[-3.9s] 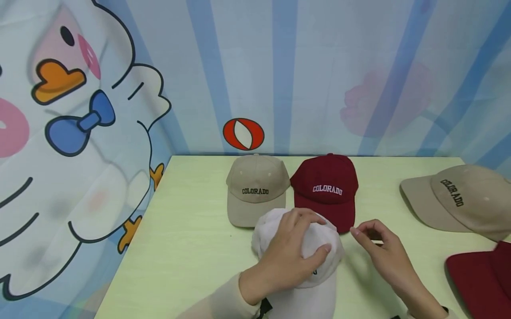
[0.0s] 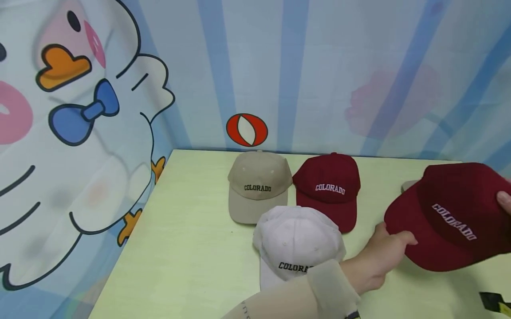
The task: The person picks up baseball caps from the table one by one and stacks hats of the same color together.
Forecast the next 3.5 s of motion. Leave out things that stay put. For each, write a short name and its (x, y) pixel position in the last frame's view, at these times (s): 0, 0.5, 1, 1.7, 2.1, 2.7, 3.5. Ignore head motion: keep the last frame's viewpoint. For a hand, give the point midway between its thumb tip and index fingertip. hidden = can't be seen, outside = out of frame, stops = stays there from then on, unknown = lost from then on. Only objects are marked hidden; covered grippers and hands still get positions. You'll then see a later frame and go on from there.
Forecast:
dark red COLORADO baseball cap: (451, 215) (407, 191) (371, 185) (341, 188) (334, 192) (332, 194) (336, 205)
left hand: (392, 225) (357, 174) (351, 140) (321, 154) (315, 160) (315, 165) (363, 168)

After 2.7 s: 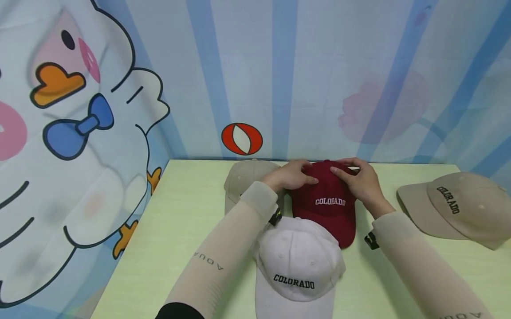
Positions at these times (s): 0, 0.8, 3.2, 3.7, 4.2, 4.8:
dark red COLORADO baseball cap: (327, 200) (331, 211) (326, 201) stops
beige COLORADO baseball cap: (458, 206) (458, 206) (456, 207) (458, 201) (450, 191) (416, 182)
left hand: (310, 172) (355, 174) unknown
right hand: (327, 164) (361, 172) (486, 201) (493, 190) (497, 172) (443, 154)

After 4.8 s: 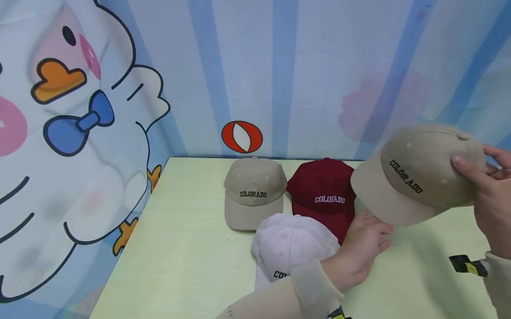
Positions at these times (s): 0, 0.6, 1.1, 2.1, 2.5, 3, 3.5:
beige COLORADO baseball cap: (416, 174) (379, 165) (322, 167) (259, 172) (254, 184) (252, 193) hidden
left hand: (378, 212) (315, 190) (274, 151) (237, 135) (233, 148) (230, 159) unknown
right hand: (442, 152) (399, 141) (336, 142) (270, 153) (266, 161) (269, 166) unknown

